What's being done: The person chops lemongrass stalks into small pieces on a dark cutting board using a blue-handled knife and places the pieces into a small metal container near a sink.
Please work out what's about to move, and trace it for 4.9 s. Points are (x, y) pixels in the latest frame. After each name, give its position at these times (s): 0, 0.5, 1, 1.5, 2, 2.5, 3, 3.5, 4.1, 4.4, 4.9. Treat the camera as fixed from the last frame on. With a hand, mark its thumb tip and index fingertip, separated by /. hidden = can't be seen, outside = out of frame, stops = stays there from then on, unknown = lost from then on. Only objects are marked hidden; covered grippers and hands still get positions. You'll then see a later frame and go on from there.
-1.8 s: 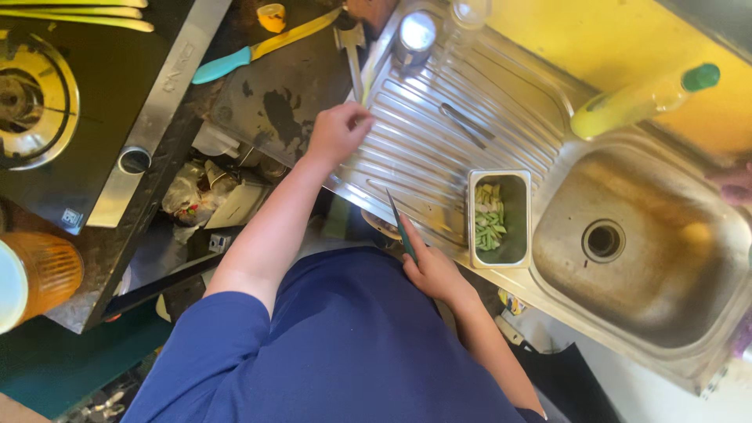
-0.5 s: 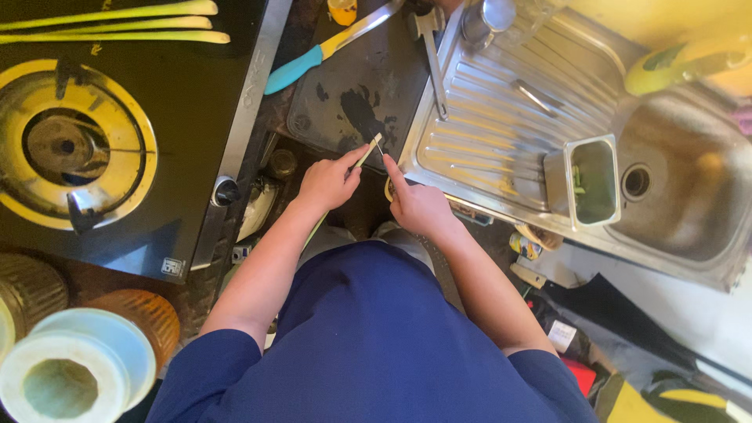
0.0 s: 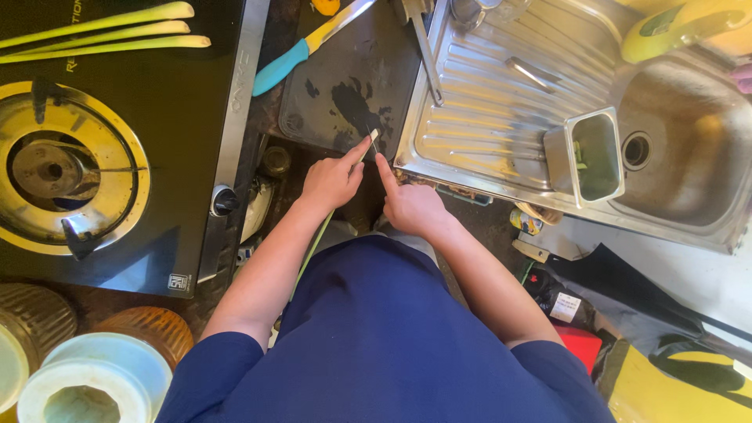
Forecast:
small blue-handled paring knife: (376, 149) (375, 139) (372, 147) (368, 144) (368, 144) (371, 146) (369, 146) (367, 137) (368, 134) (382, 163) (375, 151)
right hand: (391, 203)/(386, 154) (386, 197)/(385, 147) (382, 199)/(379, 151) (382, 196)/(379, 146) (382, 198)/(378, 147) (382, 200)/(381, 148) (379, 200)/(378, 150) (378, 189)/(377, 138) (377, 189)/(378, 138) (386, 199)/(391, 149) (391, 205)/(387, 155)

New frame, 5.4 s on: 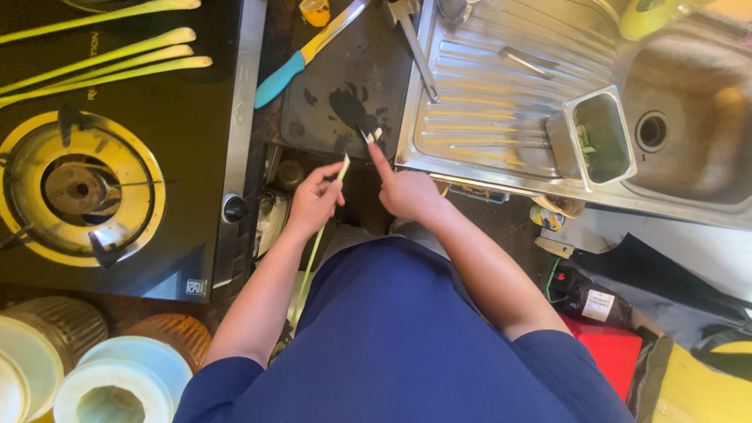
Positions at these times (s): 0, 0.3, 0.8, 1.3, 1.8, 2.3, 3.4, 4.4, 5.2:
small blue-handled paring knife: (367, 140) (365, 136) (349, 133) (359, 132) (354, 134) (362, 140) (355, 145) (353, 131) (354, 132)
lemongrass stalk: (321, 233) (322, 217) (326, 218) (326, 218) (332, 216) (333, 210) (331, 212) (340, 197) (340, 192)
left hand: (339, 184)/(344, 167) (349, 162)/(352, 140) (349, 160)/(351, 143) (351, 167)/(354, 148) (352, 166)/(353, 145) (354, 161)/(355, 148) (350, 168)/(351, 143) (351, 179)/(354, 152) (348, 175)/(353, 153)
right hand: (388, 191)/(377, 142) (385, 186)/(377, 139) (370, 186)/(362, 138) (377, 183)/(372, 136) (371, 188)/(365, 139) (380, 189)/(373, 143) (372, 196)/(366, 148) (371, 186)/(366, 136) (372, 184)/(367, 135)

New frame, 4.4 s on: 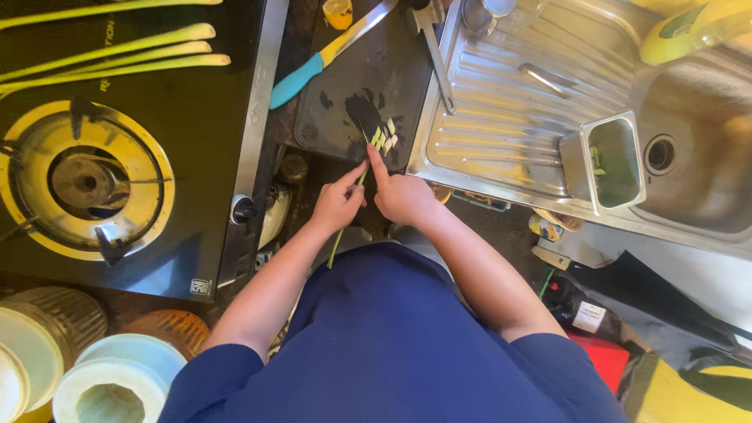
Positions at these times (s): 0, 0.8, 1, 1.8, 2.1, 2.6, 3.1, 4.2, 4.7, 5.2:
small blue-handled paring knife: (367, 140) (367, 140) (370, 142) (368, 143) (369, 156) (366, 141) (360, 144) (365, 141) (356, 143) (361, 156)
lemongrass stalk: (350, 206) (350, 200) (350, 201) (355, 183) (351, 180) (355, 169) (353, 172) (357, 161) (353, 171) (354, 159)
left hand: (362, 188)/(366, 161) (359, 184)/(364, 162) (358, 184)/(361, 164) (359, 178)/(362, 162) (364, 166)/(367, 150) (356, 172)/(357, 159) (349, 182)/(355, 159) (355, 170)/(356, 156) (350, 181)/(354, 160) (355, 160)/(356, 150)

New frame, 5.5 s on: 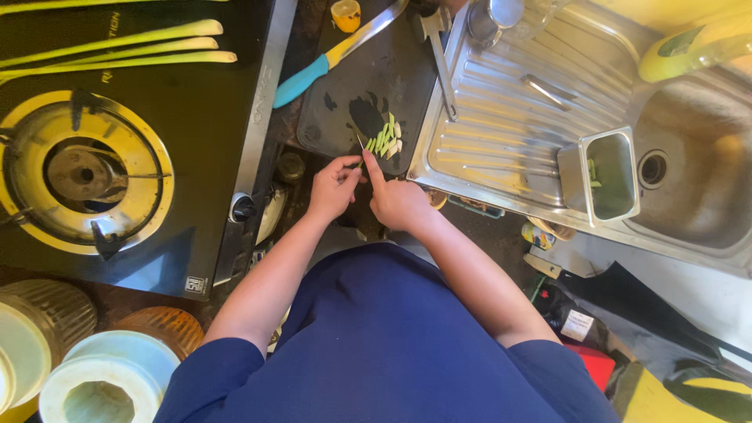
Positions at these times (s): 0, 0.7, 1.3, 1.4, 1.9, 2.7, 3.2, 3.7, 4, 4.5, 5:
small blue-handled paring knife: (362, 145) (368, 213) (410, 214) (427, 213) (478, 212) (513, 202) (616, 248) (579, 220) (550, 205) (524, 198) (515, 212)
handful of chopped lemongrass pieces: (385, 139) (385, 139) (385, 139) (385, 139) (364, 124) (400, 139) (600, 191) (600, 207) stops
pair of small lemongrass slices: hidden hidden hidden hidden hidden hidden (351, 141) (351, 141) (351, 141) (355, 135) (374, 144)
left hand: (358, 171)/(360, 160) (268, 239)/(273, 231) (315, 224)/(310, 213) (351, 213)/(347, 197) (382, 137)/(378, 123) (418, 129)/(417, 127) (611, 200)/(604, 191) (483, 167)/(490, 150) (364, 161)/(352, 135) (363, 137)/(362, 128) (391, 149)/(389, 141)
right hand: (377, 200)/(373, 151) (383, 242)/(369, 197) (422, 248)/(417, 202) (437, 246)/(434, 199) (484, 246)/(486, 200) (509, 240)/(526, 191) (596, 275)/(630, 244) (572, 255)/(590, 210) (550, 244)/(560, 194) (517, 238)/(537, 188) (505, 250)/(532, 202)

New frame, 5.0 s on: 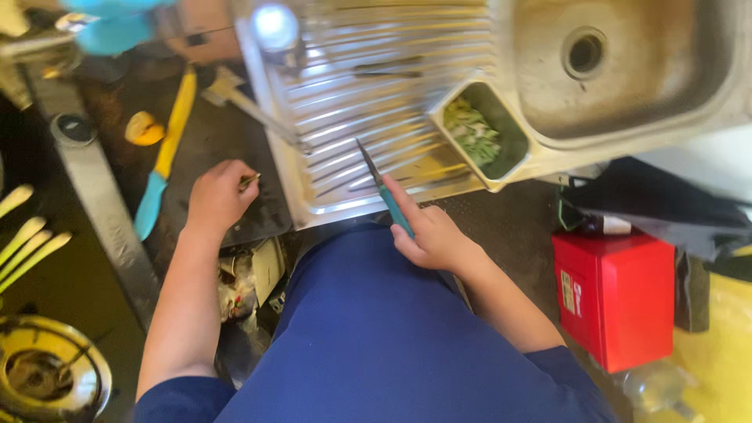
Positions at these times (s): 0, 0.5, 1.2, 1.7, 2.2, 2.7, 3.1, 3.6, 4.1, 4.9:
small blue-handled paring knife: (384, 190) (511, 179) (411, 197) (308, 237) (316, 235) (363, 221) (334, 223) (295, 224) (277, 205) (266, 177)
lemongrass stalk: (23, 268) (23, 268) (23, 268) outside (38, 312) (269, 281) (292, 269) (289, 271) (287, 283) (283, 283)
pair of small lemongrass slices: (248, 181) (475, 128) hidden hidden hidden hidden hidden hidden hidden hidden
left hand: (256, 184)/(249, 178) (483, 138)/(495, 124) (250, 228)/(228, 213) (60, 252)/(43, 243) (19, 292)/outside (267, 234)/(250, 216) (297, 233)/(284, 217) (289, 241)/(278, 220) (284, 241)/(274, 220) (261, 241)/(274, 227)
right hand: (396, 231)/(394, 173) (508, 222)/(524, 165) (436, 234)/(412, 183) (337, 273)/(302, 226) (342, 273)/(312, 222) (394, 246)/(357, 212) (368, 240)/(327, 216) (339, 258)/(301, 223) (324, 249)/(293, 212) (286, 233)/(261, 213)

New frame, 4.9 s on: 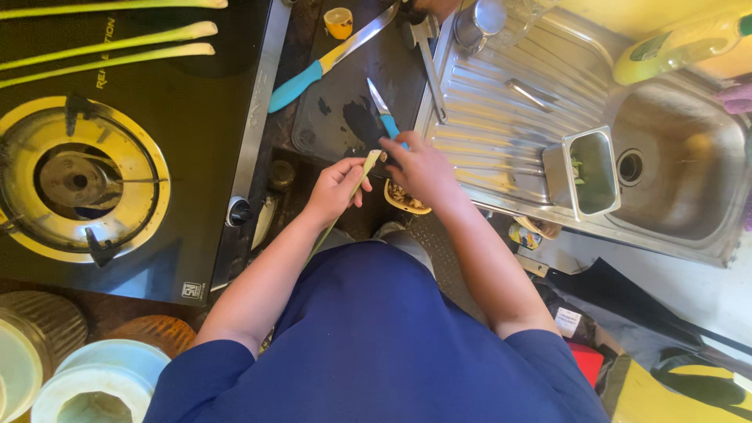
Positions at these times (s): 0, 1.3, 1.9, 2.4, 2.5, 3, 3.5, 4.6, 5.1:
small blue-handled paring knife: (385, 115) (385, 115) (407, 143) (393, 171) (390, 167) (387, 167) (380, 156) (378, 150) (380, 146)
lemongrass stalk: (334, 221) (328, 224) (318, 216) (338, 210) (340, 211) (345, 223) (344, 226) (355, 232) (368, 260)
left hand: (359, 168)/(371, 164) (341, 180)/(352, 174) (355, 173)/(359, 156) (367, 171)/(373, 153) (368, 173)/(375, 153) (373, 176)/(378, 152) (372, 175)/(376, 152) (371, 175)/(375, 155) (376, 197)/(377, 175)
right hand: (391, 171)/(385, 142) (475, 84)/(468, 80) (420, 167)/(419, 142) (409, 207)/(401, 167) (408, 210)/(399, 169) (402, 216)/(395, 171) (394, 210)/(390, 160) (392, 203)/(390, 154) (404, 198)/(394, 150)

